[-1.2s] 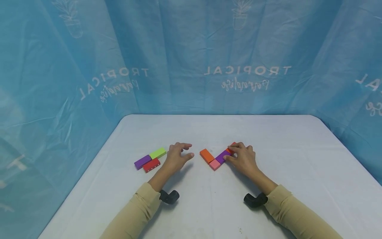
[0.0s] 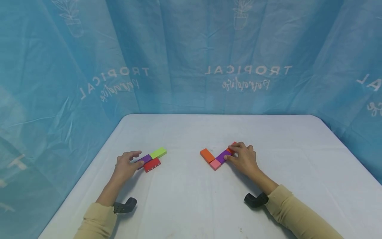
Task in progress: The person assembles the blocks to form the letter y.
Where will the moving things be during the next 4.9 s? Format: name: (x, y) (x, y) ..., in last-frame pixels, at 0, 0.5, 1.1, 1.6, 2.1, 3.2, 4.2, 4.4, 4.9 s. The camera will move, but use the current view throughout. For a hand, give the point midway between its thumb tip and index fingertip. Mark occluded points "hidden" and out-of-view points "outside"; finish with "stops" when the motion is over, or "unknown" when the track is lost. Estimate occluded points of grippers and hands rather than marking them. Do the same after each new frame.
purple block: (144, 161) (143, 161) (143, 160) (141, 160) (146, 152) (173, 146) (189, 148) stops
left hand: (138, 156) (137, 161) (138, 161) (136, 160) (142, 152) (169, 145) (184, 147) stops

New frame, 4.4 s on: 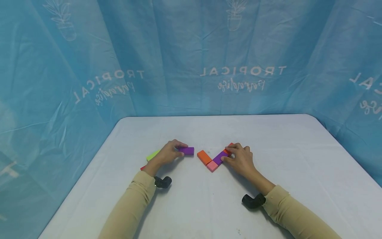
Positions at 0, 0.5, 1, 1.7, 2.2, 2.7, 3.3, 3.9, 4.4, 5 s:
purple block: (186, 151) (187, 151) (187, 151) (188, 151) (188, 151) (188, 151) (188, 150) (192, 147) stops
left hand: (181, 150) (183, 150) (183, 148) (179, 146) (180, 147) (182, 148) (182, 147) (186, 144) (189, 144) (189, 145)

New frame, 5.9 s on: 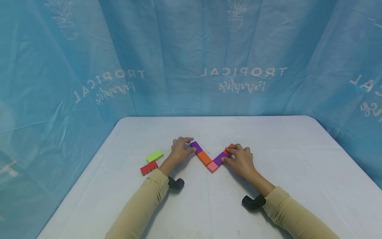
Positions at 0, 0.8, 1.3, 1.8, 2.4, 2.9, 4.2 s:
red block with white marks: (149, 168) (149, 168) (149, 167) (149, 167) (149, 167) (150, 167) (195, 175)
left hand: (191, 143) (179, 150) (159, 158) (146, 165) (146, 167) (147, 167) (192, 174)

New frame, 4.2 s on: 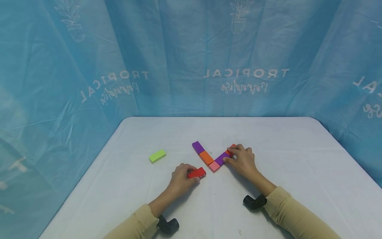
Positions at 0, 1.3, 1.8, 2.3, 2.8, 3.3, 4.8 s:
red block with white marks: (197, 174) (204, 175) stops
left hand: (194, 174) (198, 174) (196, 174) (197, 176) (199, 176) (200, 175) (164, 150)

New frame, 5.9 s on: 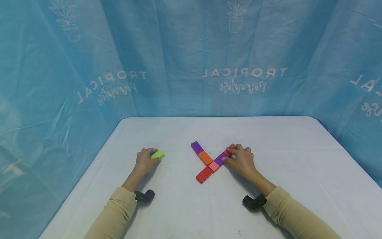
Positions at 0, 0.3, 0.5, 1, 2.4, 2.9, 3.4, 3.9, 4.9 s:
lime green block: (157, 155) (157, 155) (159, 156) (171, 164) (189, 187) (189, 187) (189, 188) (188, 188) (191, 188)
left hand: (155, 154) (155, 154) (157, 154) (169, 163) (188, 186) (188, 184) (183, 185) (182, 188) (186, 190)

